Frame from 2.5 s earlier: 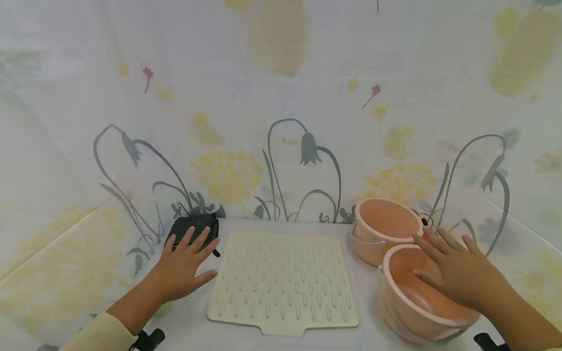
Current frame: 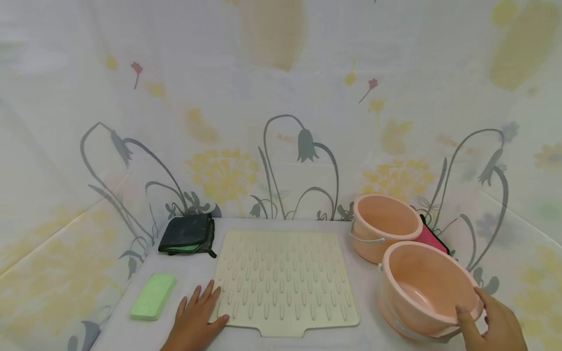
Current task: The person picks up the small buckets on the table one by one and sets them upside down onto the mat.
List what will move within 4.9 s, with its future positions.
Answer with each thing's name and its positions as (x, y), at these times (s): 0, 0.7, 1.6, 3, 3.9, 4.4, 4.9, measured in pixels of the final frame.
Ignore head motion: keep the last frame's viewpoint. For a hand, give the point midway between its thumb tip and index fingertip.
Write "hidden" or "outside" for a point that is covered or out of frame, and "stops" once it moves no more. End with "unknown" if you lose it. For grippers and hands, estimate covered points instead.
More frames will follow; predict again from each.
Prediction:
small pink plastic bucket: (428, 293) (428, 293) hidden (395, 281) (352, 272) (332, 272) (312, 277)
right hand: (468, 293) (479, 302) unknown

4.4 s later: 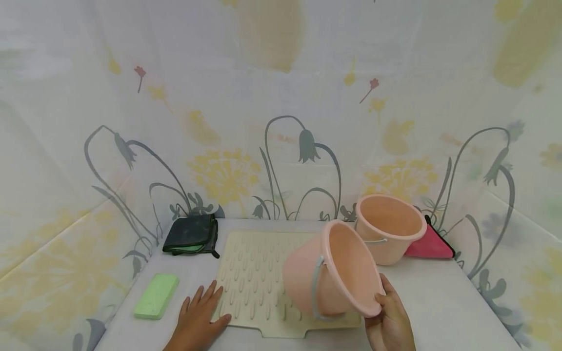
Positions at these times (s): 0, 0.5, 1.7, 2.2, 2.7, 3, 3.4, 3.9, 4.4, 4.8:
small pink plastic bucket: (333, 273) (312, 278) (288, 284) (285, 285) (281, 287) (280, 287) (271, 277) (251, 263) (243, 258) (242, 254)
right hand: (377, 281) (354, 284) (329, 285) (326, 285) (323, 286) (325, 285) (342, 289) (358, 304) (353, 311) (352, 312)

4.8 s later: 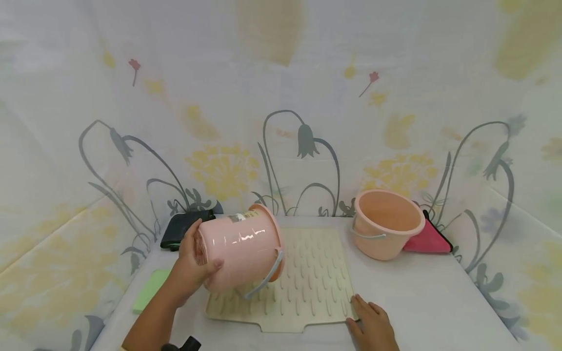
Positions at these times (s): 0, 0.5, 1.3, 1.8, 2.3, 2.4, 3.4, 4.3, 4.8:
small pink plastic bucket: (241, 251) (239, 246) (235, 246) (239, 251) (248, 255) stops
left hand: (215, 238) (222, 229) (233, 217) (245, 223) (262, 228) (263, 228) (270, 228) (270, 225) (259, 223)

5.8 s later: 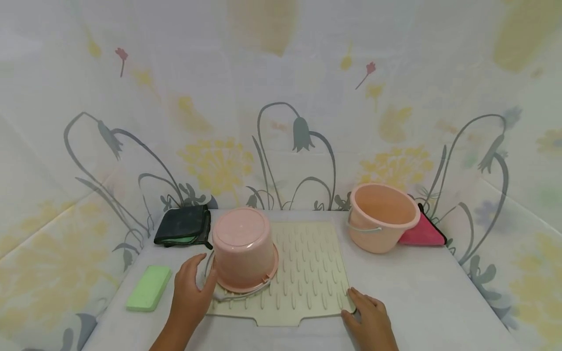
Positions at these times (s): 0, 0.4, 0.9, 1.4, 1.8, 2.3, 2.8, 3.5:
left hand: (214, 258) (213, 288) (219, 299) stops
right hand: (346, 299) (348, 295) (363, 276) (375, 253) (394, 231) (404, 224) (409, 218) (406, 220)

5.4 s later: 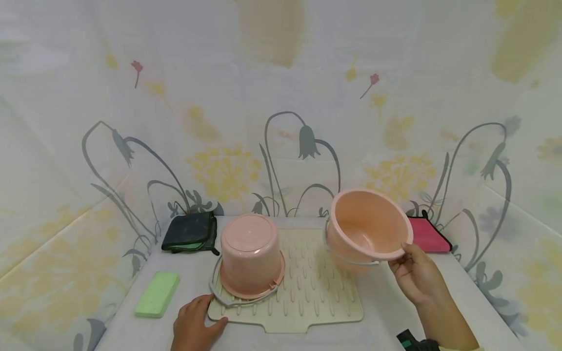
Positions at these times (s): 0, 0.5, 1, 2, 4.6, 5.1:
small pink plastic bucket: (368, 232) (360, 237) (351, 244) (318, 270) (296, 293) (296, 283)

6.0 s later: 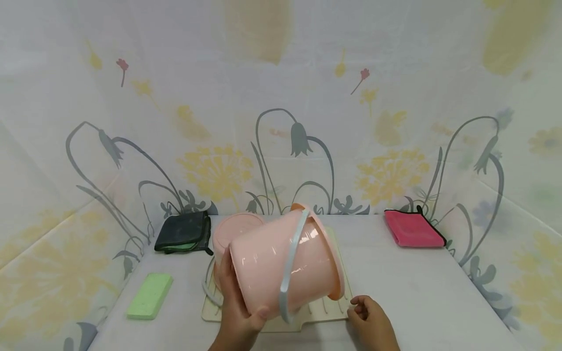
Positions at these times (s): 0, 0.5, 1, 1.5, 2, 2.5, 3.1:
small pink plastic bucket: (285, 264) (291, 255) (304, 252) (309, 252) (311, 250) stops
left hand: (253, 266) (270, 263) (296, 258) (313, 249) (321, 237) (329, 231) (332, 227)

